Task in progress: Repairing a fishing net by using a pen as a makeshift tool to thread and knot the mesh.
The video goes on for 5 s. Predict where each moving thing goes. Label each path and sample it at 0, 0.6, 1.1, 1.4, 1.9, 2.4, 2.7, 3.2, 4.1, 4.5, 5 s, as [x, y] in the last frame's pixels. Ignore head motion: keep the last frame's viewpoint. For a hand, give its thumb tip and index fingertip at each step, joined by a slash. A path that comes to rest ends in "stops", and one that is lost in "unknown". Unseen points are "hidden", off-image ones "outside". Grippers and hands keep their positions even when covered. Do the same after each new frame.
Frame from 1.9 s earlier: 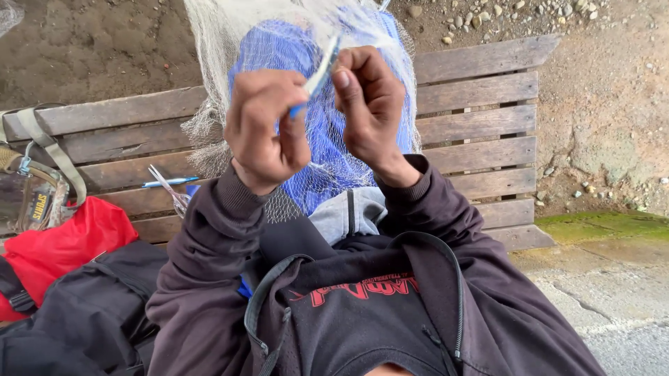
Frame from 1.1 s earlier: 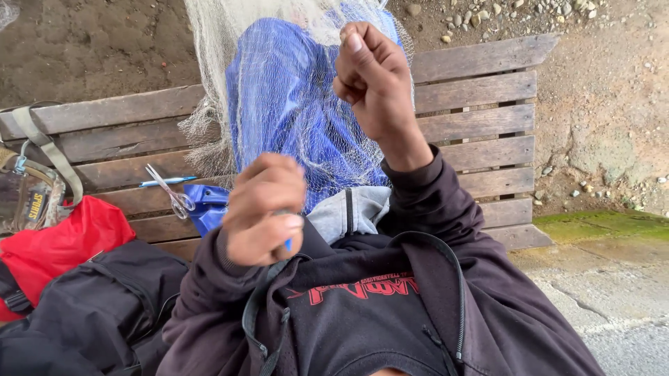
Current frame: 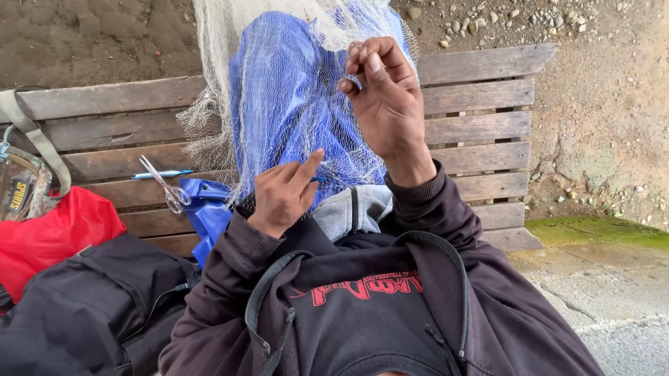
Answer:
blue netting needle (pen-like tool): [311, 179] [313, 187] [318, 186] [312, 186] [313, 188] [311, 180] [311, 180] [310, 181] [279, 168] [317, 84] [341, 75]
white fishing net: [303, 94] [306, 97] [304, 96] [305, 96] [307, 96] [312, 94] [313, 95] [314, 95] [315, 94] [332, 101] [338, 121]
left hand: [310, 171]/[318, 151] [319, 174]/[328, 160] [312, 175]/[323, 162] [309, 185]/[319, 162] [311, 185]/[319, 164] [301, 175]/[314, 160] [301, 175]/[313, 161] [297, 175]/[314, 159] [294, 169]/[295, 148] [327, 91]/[332, 63] [354, 76]/[350, 70]
right hand: [372, 59]/[370, 59] [347, 81]/[351, 87] [358, 65]/[361, 68] [382, 53]/[377, 54] [368, 58]/[365, 55] [355, 71]/[355, 70] [354, 77]/[351, 74] [354, 76]/[349, 79] [373, 63]/[376, 67] [385, 78]/[391, 85] [385, 81]/[390, 84]

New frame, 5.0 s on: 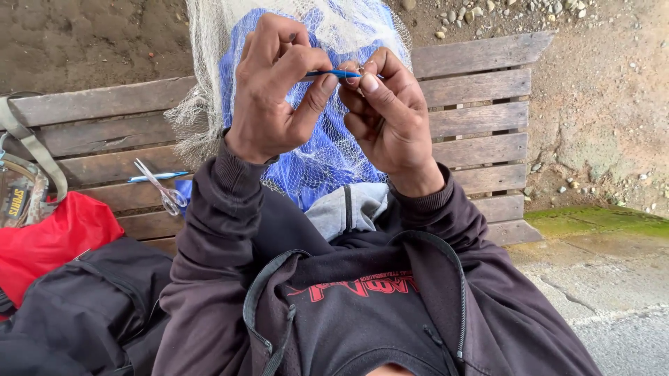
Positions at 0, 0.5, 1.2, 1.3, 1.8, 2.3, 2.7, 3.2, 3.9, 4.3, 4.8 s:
blue netting needle (pen-like tool): [319, 73] [346, 69] [337, 63] [338, 68] [340, 72] [318, 73] [305, 73] [312, 140] [295, 180] [304, 184] [306, 184]
white fishing net: [319, 120] [245, 89] [234, 79] [236, 77] [230, 83] [298, 81] [318, 102] [290, 63] [265, 92] [269, 94] [270, 97]
left hand: [332, 74]/[328, 68] [365, 85]/[363, 47] [358, 78]/[367, 75] [346, 83]/[367, 93] [336, 83]/[345, 62] [309, 178]/[334, 178] [312, 72]/[304, 77] [367, 139]/[334, 102] [295, 160]/[299, 131] [298, 173]/[312, 141] [299, 177]/[317, 143]
right hand: [364, 77]/[371, 81] [358, 76]/[368, 77] [370, 60]/[370, 64] [365, 60]/[369, 66] [348, 83]/[349, 85] [362, 38]/[374, 44] [372, 56]/[373, 58] [349, 44]/[354, 48] [302, 42]/[312, 51] [306, 46]/[312, 52] [304, 52]/[308, 59]

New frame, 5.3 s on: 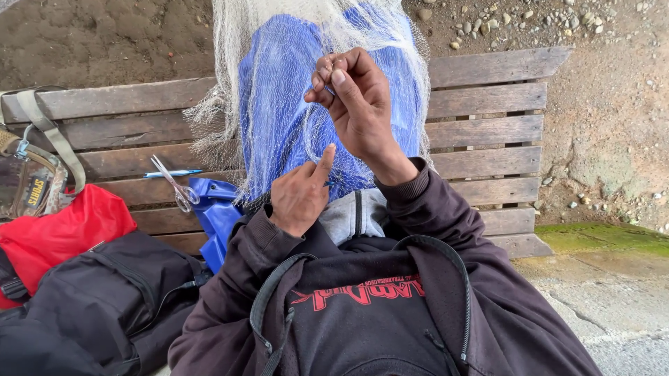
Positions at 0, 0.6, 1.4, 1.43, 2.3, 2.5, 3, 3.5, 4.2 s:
blue netting needle (pen-like tool): [322, 184] [304, 162] [260, 111] [270, 95] [292, 76] [290, 77] [286, 87] [289, 222] [291, 204]
white fishing net: [298, 99] [304, 103] [318, 100] [320, 102] [332, 111] [331, 112] [329, 111] [305, 103] [300, 99]
left hand: [316, 178]/[332, 147] [297, 170]/[308, 144] [293, 92]/[310, 75] [305, 80]/[323, 63] [324, 42]/[327, 52] [323, 46]/[324, 54] [320, 58]/[321, 63] [311, 197]/[318, 181] [294, 177]/[305, 160]
right hand: [337, 73]/[339, 79] [353, 91]/[351, 97] [377, 47]/[379, 53] [376, 49]/[377, 55] [347, 48]/[342, 46] [352, 56]/[344, 56] [346, 61]/[343, 63] [354, 44]/[349, 46] [344, 61]/[342, 65]

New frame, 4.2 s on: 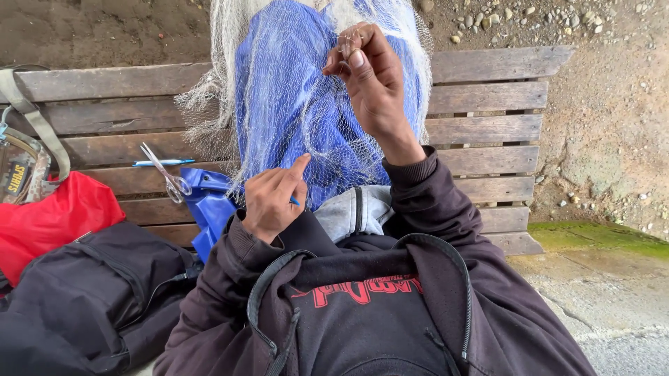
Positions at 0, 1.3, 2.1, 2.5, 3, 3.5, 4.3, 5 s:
blue netting needle (pen-like tool): [291, 200] [298, 184] [264, 126] [372, 60] [376, 63] [372, 57] [374, 65] [338, 147]
white fishing net: [305, 92] [300, 96] [327, 94] [362, 116] [365, 119] [369, 118] [369, 128] [337, 76]
left hand: [294, 171]/[307, 155] [290, 170]/[305, 146] [273, 120]/[289, 102] [381, 61]/[381, 62] [390, 63]/[389, 65] [391, 57]/[376, 64] [393, 81]/[389, 48] [376, 146]/[382, 146]
right hand: [354, 53]/[351, 57] [350, 70]/[348, 69] [406, 66]/[408, 69] [422, 67]/[416, 70] [420, 68]/[414, 72] [424, 66]/[421, 66] [415, 69]/[409, 69] [411, 35]/[410, 42]

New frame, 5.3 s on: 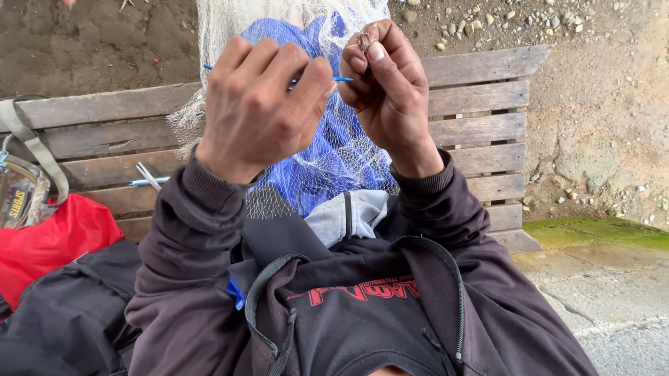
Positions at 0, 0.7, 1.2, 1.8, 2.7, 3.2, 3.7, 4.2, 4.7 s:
blue netting needle (pen-like tool): [282, 75] [294, 76] [321, 94] [324, 129] [312, 214] [303, 187] [188, 170] [292, 82] [340, 73]
white fishing net: [330, 120] [339, 124] [297, 42] [292, 59] [289, 102] [292, 100] [296, 106] [312, 109] [335, 132]
left hand: [331, 69]/[316, 70] [337, 75]/[315, 83] [358, 102]/[341, 92] [384, 158]/[359, 92] [306, 191]/[335, 165] [304, 170]/[318, 156] [201, 145]/[213, 145] [298, 87]/[296, 85] [353, 78]/[343, 70]
right hand: [372, 46]/[370, 50] [365, 41]/[367, 45] [366, 45]/[365, 44] [361, 47]/[360, 49] [355, 47]/[352, 49] [336, 69]/[337, 74] [377, 79]/[370, 85] [368, 93]/[362, 95] [381, 85]/[371, 87]

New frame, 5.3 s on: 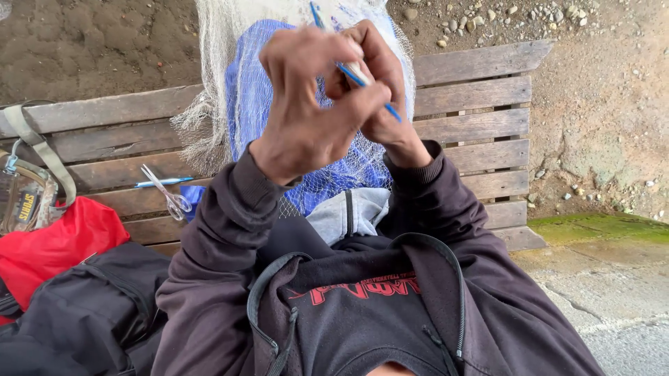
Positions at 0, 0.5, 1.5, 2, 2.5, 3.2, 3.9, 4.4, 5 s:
blue netting needle (pen-like tool): [350, 71] [341, 70] [323, 194] [84, 78] [91, 72] [132, 27] [138, 42] [144, 43] [211, 61]
white fishing net: [251, 94] [241, 91] [300, 88] [288, 102] [290, 103] [298, 105] [299, 106] [299, 107] [311, 107]
left hand: [380, 90]/[381, 98] [352, 106]/[373, 127] [305, 215]/[333, 191] [61, 92]/[51, 50] [57, 92]/[48, 52] [46, 34]/outside [53, 35]/[59, 11] [74, 34]/[89, 14] [171, 9]/outside
right hand: [354, 75]/[351, 68] [350, 65]/[351, 68] [363, 45]/[356, 51] [365, 43]/[356, 51] [360, 53]/[355, 60] [367, 60]/[363, 68] [392, 58]/[385, 64] [391, 65]/[384, 69] [407, 53]/[402, 60]

